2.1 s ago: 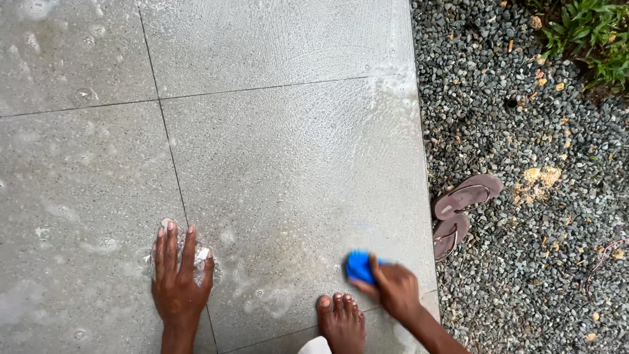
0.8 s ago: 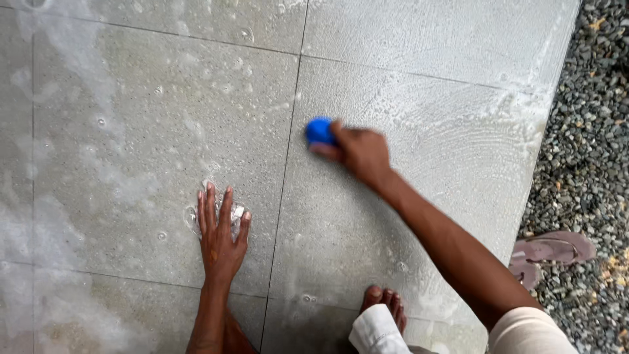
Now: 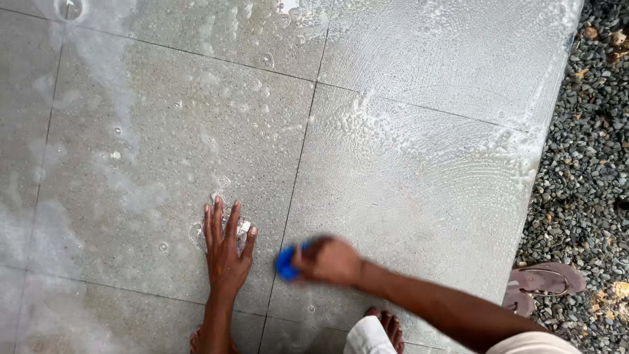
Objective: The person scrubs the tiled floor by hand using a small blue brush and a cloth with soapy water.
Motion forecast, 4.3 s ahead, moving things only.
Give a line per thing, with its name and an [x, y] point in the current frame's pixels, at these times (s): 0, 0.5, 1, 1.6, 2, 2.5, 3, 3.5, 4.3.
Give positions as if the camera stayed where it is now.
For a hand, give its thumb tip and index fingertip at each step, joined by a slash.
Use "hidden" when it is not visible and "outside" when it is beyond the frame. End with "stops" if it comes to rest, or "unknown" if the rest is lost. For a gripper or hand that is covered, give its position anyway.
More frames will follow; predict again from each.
blue scrub brush: [292, 262] [288, 242] [330, 156] [305, 193] [339, 146] [413, 148] [329, 176] [319, 255] [432, 255]
small soapy white cloth: [234, 223] [235, 222] [234, 223] [232, 225] [233, 221] [235, 222] [235, 222] [240, 223] [290, 229]
left hand: [254, 236]/[239, 208] [254, 238]/[239, 209] [254, 237]/[239, 209] [256, 236]/[238, 210] [256, 236]/[239, 210] [256, 238]/[241, 210] [255, 239]/[239, 211] [257, 236]/[242, 215] [298, 249]/[298, 225]
right hand: [295, 280]/[293, 254] [298, 260]/[291, 233] [335, 176]/[343, 151] [310, 215]/[320, 191] [330, 167]/[354, 155] [396, 162]/[424, 157] [343, 172]/[340, 199] [328, 260]/[328, 262] [412, 262]/[438, 272]

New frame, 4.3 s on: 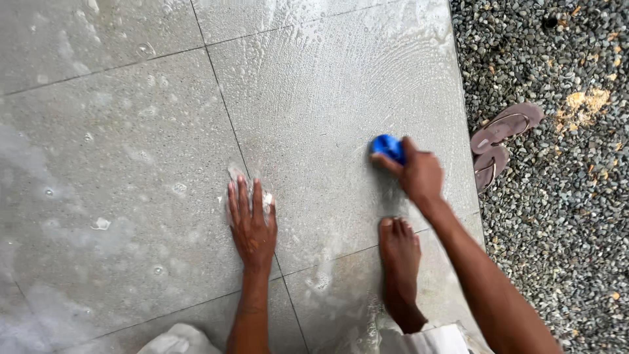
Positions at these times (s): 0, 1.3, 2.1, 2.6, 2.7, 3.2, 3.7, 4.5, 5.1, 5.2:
blue scrub brush: [389, 149] [341, 238] [302, 214] [275, 198] [271, 275] [273, 275] [308, 206] [298, 320] [257, 260] [261, 160]
small soapy white cloth: [255, 193] [242, 301] [238, 299] [233, 305] [232, 307] [223, 311] [224, 311] [223, 309] stops
left hand: [273, 206]/[259, 185] [261, 312]/[246, 302] [260, 309]/[242, 300] [254, 312]/[238, 306] [254, 315]/[237, 308] [243, 323]/[230, 313] [242, 324]/[229, 314] [243, 321]/[227, 309] stops
right hand: [375, 164]/[401, 161] [346, 258]/[349, 229] [304, 234]/[305, 200] [274, 215]/[282, 187] [285, 288]/[270, 271] [283, 286]/[274, 267] [309, 227]/[315, 195] [310, 336]/[295, 316] [274, 273]/[256, 254] [263, 181]/[266, 147]

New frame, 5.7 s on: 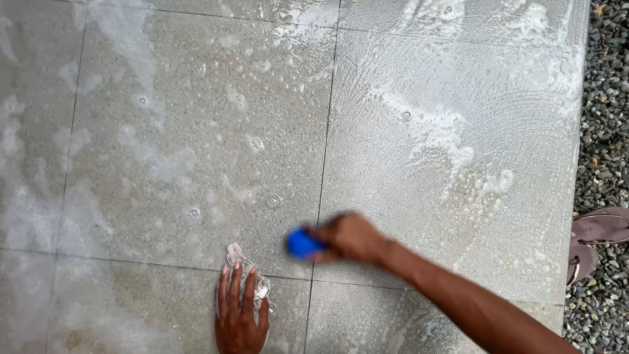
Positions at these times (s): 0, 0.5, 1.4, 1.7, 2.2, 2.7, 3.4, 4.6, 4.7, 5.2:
blue scrub brush: [306, 244] [303, 292] [329, 178] [327, 218] [314, 255] [302, 281] [453, 203] [508, 329] [418, 342] outside
small soapy white cloth: [250, 275] [249, 274] [248, 276] [248, 274] [248, 275] [249, 276] [248, 276] [289, 287] [298, 289] [314, 278]
left hand: [262, 300]/[254, 276] [263, 299]/[254, 275] [263, 301]/[253, 278] [261, 298]/[253, 276] [261, 299]/[253, 276] [262, 300]/[253, 278] [261, 300]/[253, 279] [293, 316]/[297, 296] [301, 313]/[306, 294] [314, 304]/[320, 285]
right hand: [313, 260]/[300, 234] [308, 316]/[302, 286] [327, 203]/[333, 174] [337, 210]/[353, 236] [322, 251]/[337, 257] [294, 290]/[301, 297] [448, 211]/[473, 226] [499, 333]/[510, 352] outside/[414, 353] outside

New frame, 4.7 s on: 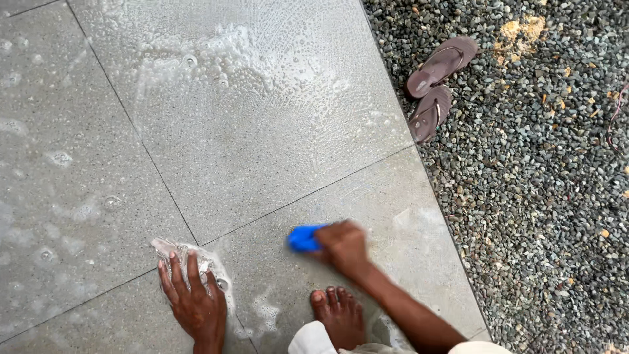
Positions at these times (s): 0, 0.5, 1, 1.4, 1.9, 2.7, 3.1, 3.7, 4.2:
blue scrub brush: [308, 239] [380, 221] [406, 172] [402, 164] [342, 216] [281, 97] [245, 213] [266, 252] [257, 254]
small soapy white cloth: [187, 259] [193, 241] [197, 239] [194, 236] [190, 235] [144, 260] [119, 286] [98, 312] [98, 315]
left hand: [205, 276]/[192, 259] [210, 262]/[198, 244] [213, 257]/[202, 238] [212, 253]/[199, 236] [212, 255]/[200, 237] [169, 273]/[151, 261] [146, 301]/[126, 291] [127, 313]/[106, 311] [130, 315]/[106, 314]
right hand: [301, 254]/[311, 249] [371, 228]/[390, 241] [399, 180]/[416, 192] [396, 166]/[414, 186] [338, 228]/[361, 225] [274, 105]/[302, 110] [248, 206]/[271, 215] [271, 241]/[290, 259] [256, 278]/[275, 258]

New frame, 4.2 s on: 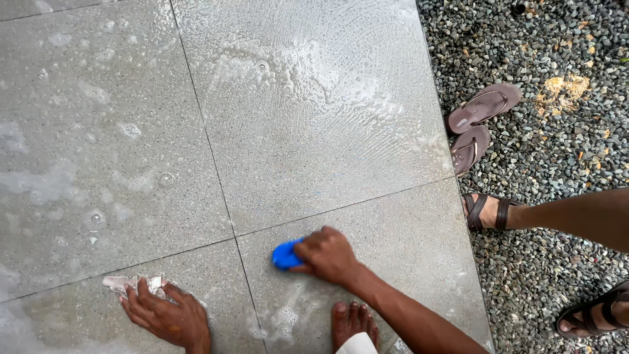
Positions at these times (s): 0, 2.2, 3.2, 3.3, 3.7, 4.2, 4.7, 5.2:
blue scrub brush: [290, 255] [375, 108] [346, 188] [406, 135] [248, 222] [233, 186] [254, 84] [283, 119]
small soapy white cloth: [135, 285] [131, 284] [132, 283] [157, 273] [288, 269] [283, 266] stops
left hand: [162, 292]/[142, 285] [162, 288]/[142, 288] [162, 292]/[142, 285] [186, 285]/[164, 276] [293, 288]/[290, 271] [289, 295]/[290, 277] stops
right hand: [288, 277]/[305, 263] [368, 109]/[387, 132] [340, 204]/[365, 208] [400, 132]/[420, 154] [250, 240]/[265, 225] [231, 205]/[253, 193] [247, 105]/[262, 85] [276, 134]/[294, 102]

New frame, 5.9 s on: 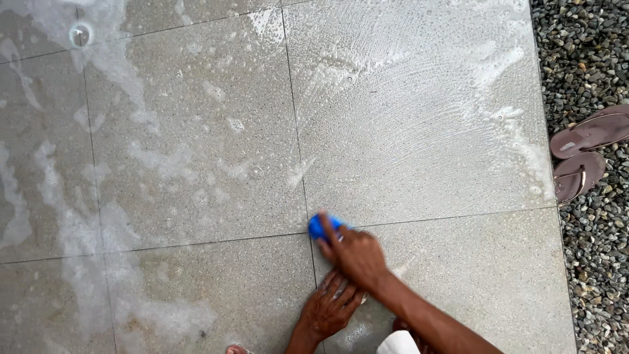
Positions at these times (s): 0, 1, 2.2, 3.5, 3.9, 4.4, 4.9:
blue scrub brush: [326, 228] [413, 211] [498, 162] [511, 157] [497, 222] [477, 230] [428, 224]
small soapy white cloth: [348, 288] [247, 241] hidden [193, 252] [235, 237] stops
left hand: [352, 303]/[366, 294] [263, 259]/[250, 245] unknown
right hand: [319, 247]/[323, 216] [405, 230]/[420, 205] [483, 164]/[515, 149] [481, 168]/[512, 155] [476, 236]/[499, 216] [460, 247]/[479, 226] [419, 236]/[421, 227]

